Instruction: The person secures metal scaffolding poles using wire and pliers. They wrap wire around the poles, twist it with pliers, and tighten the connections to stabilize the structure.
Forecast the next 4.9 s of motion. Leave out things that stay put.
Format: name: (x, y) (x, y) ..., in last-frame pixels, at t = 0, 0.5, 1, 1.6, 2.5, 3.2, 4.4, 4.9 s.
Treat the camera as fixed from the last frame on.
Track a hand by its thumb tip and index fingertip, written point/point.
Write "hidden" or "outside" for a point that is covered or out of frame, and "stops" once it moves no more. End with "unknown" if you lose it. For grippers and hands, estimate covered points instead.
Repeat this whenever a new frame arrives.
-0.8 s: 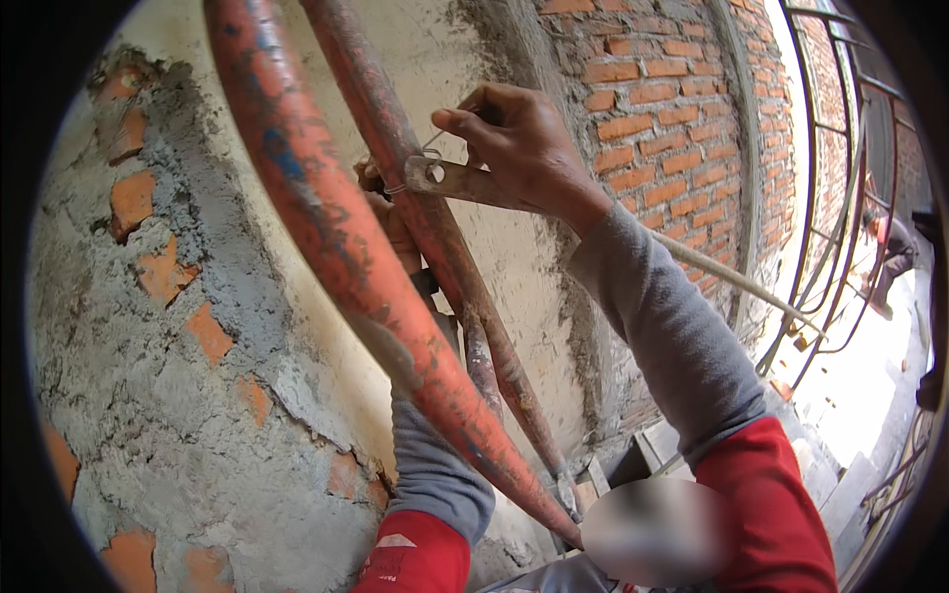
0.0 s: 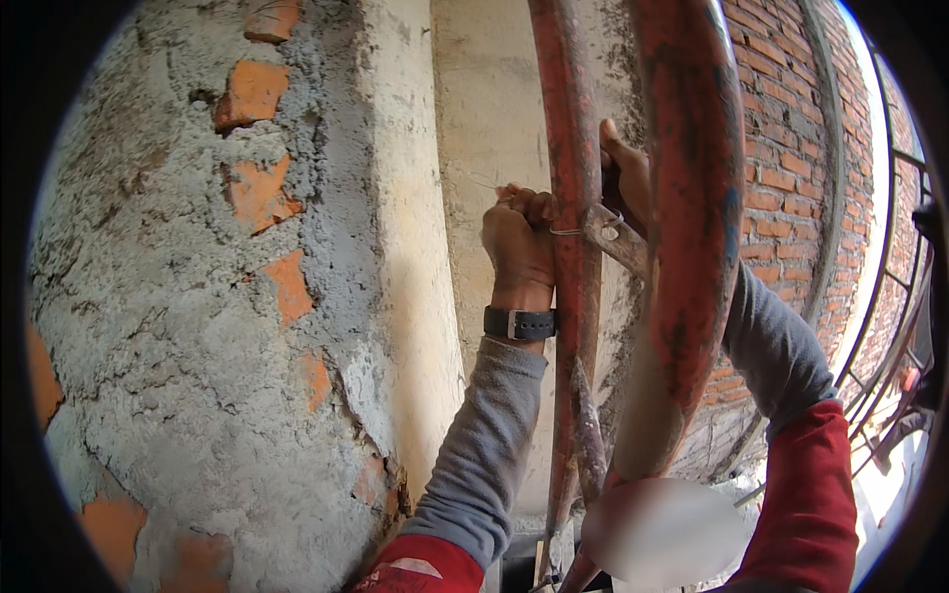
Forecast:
thin metal tie wire: (566, 231) (574, 232) (564, 232) (613, 219) (618, 213) (616, 213) (620, 219) hidden
left hand: (513, 191)/(514, 194) (509, 202)/(509, 205) (540, 283)/(549, 269) (602, 244)/(610, 222) (616, 256)/(606, 195) (606, 206)/(585, 203) (594, 211)/(582, 201) (514, 202)/(527, 187)
right hand: (600, 125)/(603, 164) (638, 148)/(607, 155) (634, 136)/(619, 184) (631, 246)/(637, 221) (657, 239)/(660, 226) (638, 193)/(635, 193) (630, 247)/(614, 189) (587, 226)/(598, 218)

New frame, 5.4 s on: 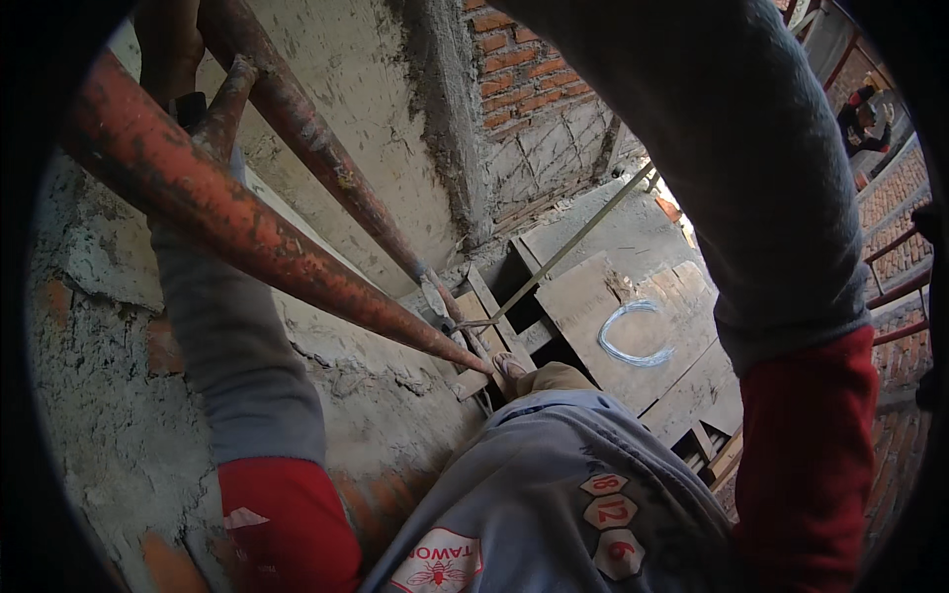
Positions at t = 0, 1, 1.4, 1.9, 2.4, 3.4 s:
right hand: outside (566, 34)/(541, 24) unknown

